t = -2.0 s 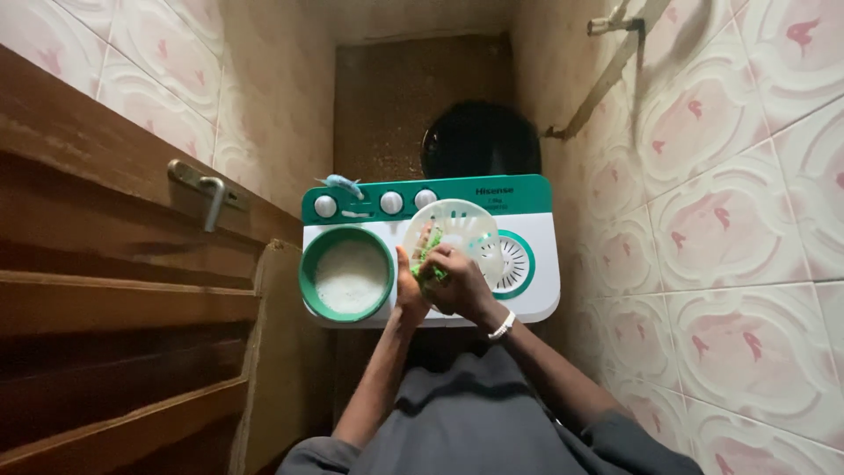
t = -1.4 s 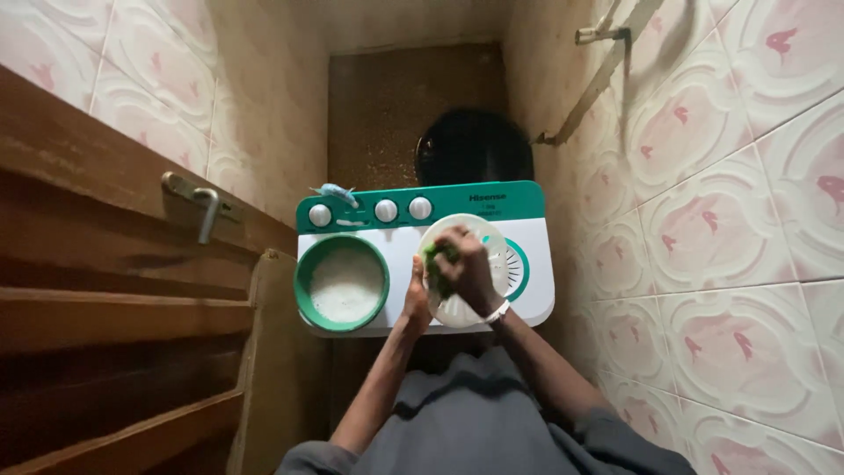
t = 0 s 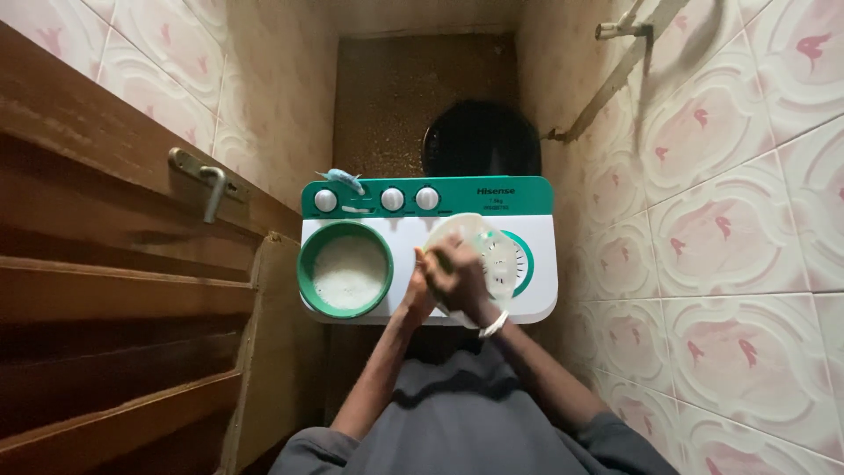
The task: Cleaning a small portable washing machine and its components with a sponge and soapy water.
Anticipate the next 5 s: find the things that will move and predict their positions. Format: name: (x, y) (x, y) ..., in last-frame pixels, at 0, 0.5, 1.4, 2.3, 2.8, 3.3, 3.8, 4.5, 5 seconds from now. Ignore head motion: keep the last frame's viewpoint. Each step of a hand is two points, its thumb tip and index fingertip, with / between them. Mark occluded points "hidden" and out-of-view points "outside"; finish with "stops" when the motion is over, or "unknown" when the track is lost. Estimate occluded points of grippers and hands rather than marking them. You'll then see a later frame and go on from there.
white slotted plastic spinner cover: (470, 268) (466, 247) (462, 284) (472, 296) (466, 289) (457, 254) (469, 250) (467, 281) (438, 267)
green net sponge: (440, 269) (438, 269) (460, 251) (449, 274) (456, 276) (462, 294) (449, 276) (459, 250) (479, 267)
left hand: (415, 251)/(451, 245) (407, 244)/(445, 225) (438, 280)/(457, 249) (418, 267)/(461, 272) (417, 266)/(454, 263) (403, 248)/(446, 236) (410, 252)/(446, 233) (436, 275)/(453, 254) (414, 278)/(437, 240)
right hand: (428, 259)/(432, 255) (431, 260)/(431, 255) (464, 246)/(469, 242) (435, 275)/(444, 263) (450, 277)/(452, 266) (451, 285)/(456, 281) (440, 275)/(444, 269) (450, 242)/(455, 238) (481, 240)/(488, 241)

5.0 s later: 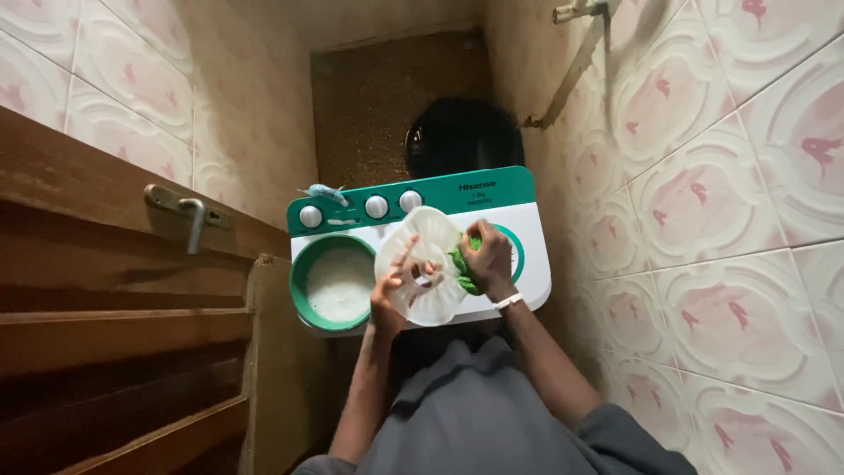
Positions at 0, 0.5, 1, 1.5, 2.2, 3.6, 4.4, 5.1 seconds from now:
white slotted plastic spinner cover: (422, 265) (432, 253) (429, 244) (455, 256) (436, 251) (450, 272) (436, 271) (459, 286)
green net sponge: (466, 261) (490, 267) (451, 302) (416, 280) (412, 277) (438, 243) (481, 256) (465, 228)
left hand: (398, 279)/(419, 239) (386, 257)/(396, 244) (409, 259)/(429, 256) (396, 269)/(443, 256) (382, 265)/(421, 270) (404, 262)/(441, 255) (392, 276)/(433, 246) (418, 265)/(449, 260)
right hand: (464, 234)/(471, 234) (481, 251)/(485, 254) (436, 307)/(436, 301) (405, 288)/(409, 259) (406, 285)/(407, 275) (433, 221)/(436, 228) (474, 221)/(472, 229) (456, 217)/(469, 223)

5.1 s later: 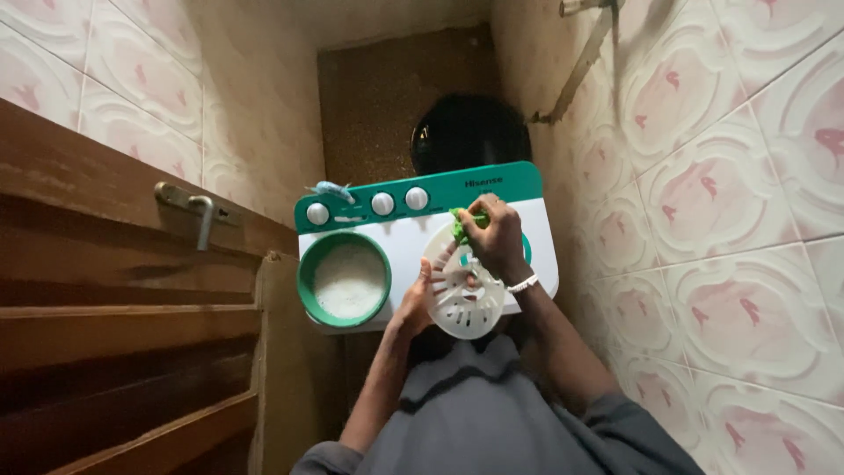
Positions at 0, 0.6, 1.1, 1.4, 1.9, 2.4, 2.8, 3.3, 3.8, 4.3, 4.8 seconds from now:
white slotted plastic spinner cover: (463, 281) (466, 281) (462, 284) (472, 289) (466, 286) (465, 288) (466, 289) (438, 243) (429, 240) (456, 274) (420, 249)
green net sponge: (468, 223) (461, 239) (480, 242) (442, 250) (438, 255) (462, 238) (465, 225) (427, 292) (484, 262) (437, 229) (438, 295)
left hand: (421, 261)/(453, 255) (427, 260)/(452, 262) (420, 271)/(460, 260) (429, 260)/(457, 263) (415, 262)/(447, 258) (417, 269)/(455, 267) (422, 269)/(454, 265) (395, 251)/(430, 236) (372, 250)/(408, 221) (401, 263)/(447, 256) (363, 260)/(403, 229)
right hand: (459, 212)/(472, 218) (449, 225)/(456, 229) (473, 217)/(478, 225) (429, 251)/(442, 249) (425, 251)/(437, 254) (451, 228)/(458, 236) (456, 211)/(469, 220) (421, 300)/(437, 295) (509, 227)/(496, 238) (426, 243)/(429, 219) (437, 291)/(439, 276)

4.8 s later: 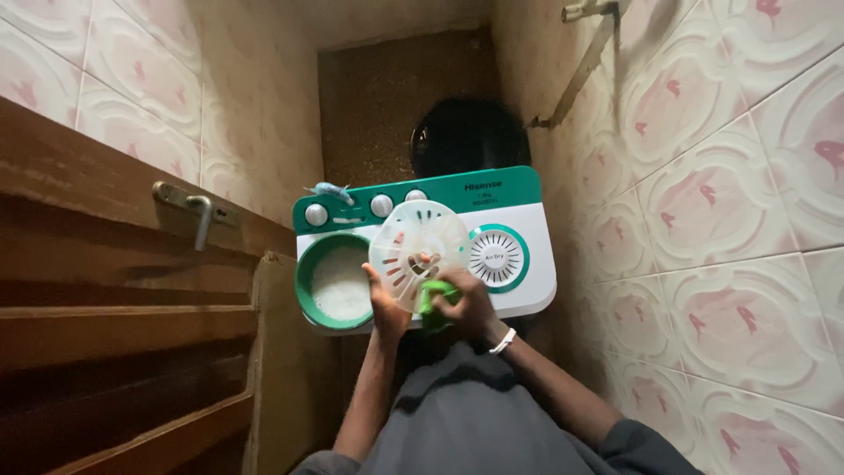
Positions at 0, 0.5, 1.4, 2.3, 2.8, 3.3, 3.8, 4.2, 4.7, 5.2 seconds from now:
white slotted plastic spinner cover: (419, 255) (446, 284) (458, 297) (428, 237) (425, 232) (437, 245) (440, 232) (427, 232) (452, 247) (432, 242)
green net sponge: (437, 301) (496, 257) (435, 258) (428, 274) (436, 246) (474, 230) (495, 247) (475, 248) (421, 252) (447, 264)
left hand: (362, 264)/(403, 235) (404, 270)/(444, 253) (407, 264)/(443, 262) (379, 252)/(420, 224) (378, 251)/(410, 227) (392, 254)/(428, 227) (382, 259)/(436, 222) (381, 256)/(416, 225) (400, 255)/(429, 239) (377, 251)/(411, 229)
right hand: (435, 297)/(437, 282) (479, 253)/(487, 240) (421, 259)/(430, 246) (419, 275)/(425, 264) (431, 243)/(435, 233) (472, 217)/(477, 212) (486, 226)/(485, 227) (459, 247)/(485, 225) (416, 253)/(420, 240) (437, 270)/(440, 259)

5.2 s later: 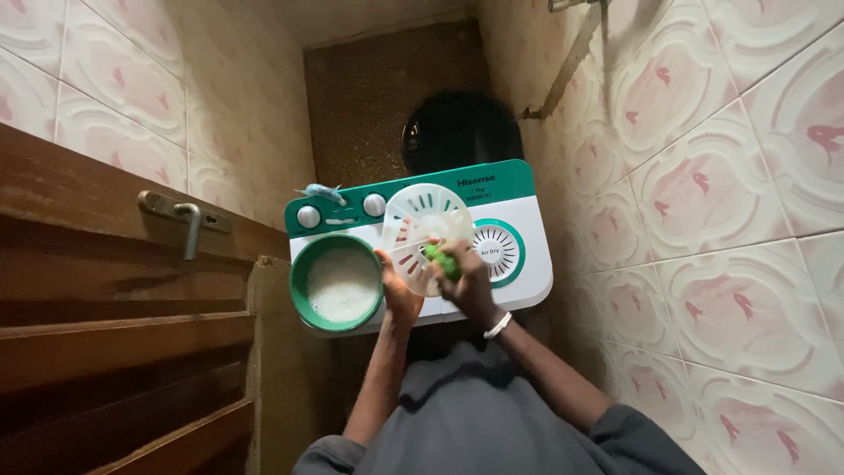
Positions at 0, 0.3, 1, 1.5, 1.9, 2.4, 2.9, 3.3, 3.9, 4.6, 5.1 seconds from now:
white slotted plastic spinner cover: (427, 239) (422, 241) (421, 224) (427, 241) (415, 245) (432, 238) (407, 250) (416, 249) (462, 265) (451, 258) (444, 253)
green net sponge: (443, 261) (457, 263) (452, 274) (448, 256) (449, 269) (493, 261) (455, 303) (459, 301) (429, 252) (447, 250) (440, 270)
left hand: (372, 250)/(406, 226) (362, 250)/(401, 224) (405, 252)/(410, 220) (389, 261)/(423, 230) (372, 267)/(411, 235) (374, 251)/(391, 231) (365, 267)/(399, 233) (392, 265)/(386, 217) (407, 265)/(436, 247) (401, 255)/(422, 229) (386, 251)/(412, 224)
right hand: (433, 267)/(437, 256) (453, 260)/(457, 248) (440, 272)/(456, 251) (440, 249)/(445, 238) (447, 252)/(450, 249) (480, 248)/(479, 242) (448, 298)/(441, 290) (456, 324)/(436, 287) (427, 265)/(427, 243) (457, 247)/(449, 235) (436, 268)/(441, 259)

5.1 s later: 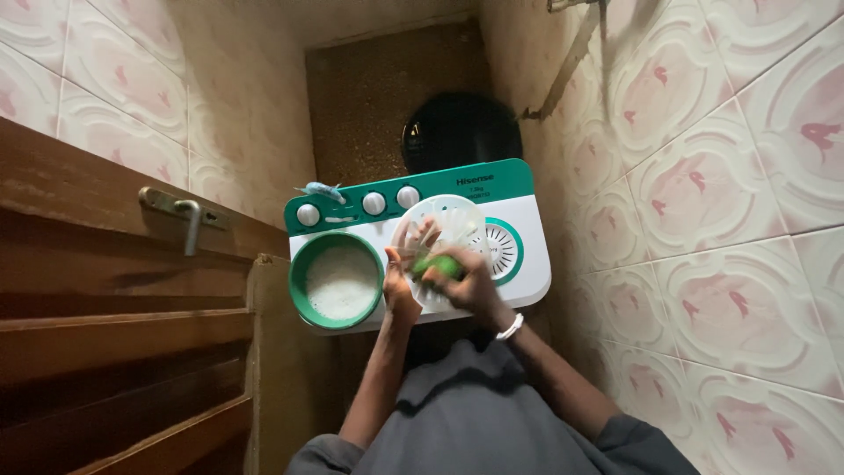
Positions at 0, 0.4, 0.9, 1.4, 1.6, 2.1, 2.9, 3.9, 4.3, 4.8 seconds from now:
white slotted plastic spinner cover: (442, 251) (437, 248) (427, 254) (427, 270) (421, 268) (446, 276) (442, 237) (456, 232) stops
green net sponge: (438, 268) (471, 222) (427, 283) (474, 231) (484, 232) (453, 231) (482, 284) (421, 302) (435, 277) (427, 250)
left hand: (384, 249)/(410, 222) (384, 247)/(409, 222) (376, 263)/(395, 238) (377, 275)/(394, 248) (377, 274)/(392, 252) (403, 273)/(422, 253) (404, 248)/(418, 238) (423, 302)/(417, 293) (423, 311)/(415, 292) (401, 313)/(395, 300)
right hand: (434, 266)/(440, 257) (471, 223)/(475, 208) (427, 280)/(432, 271) (476, 213)/(484, 208) (488, 213)/(494, 209) (445, 236)/(449, 229) (478, 275)/(484, 265) (432, 293)/(426, 283) (434, 279)/(431, 273) (433, 265)/(434, 240)

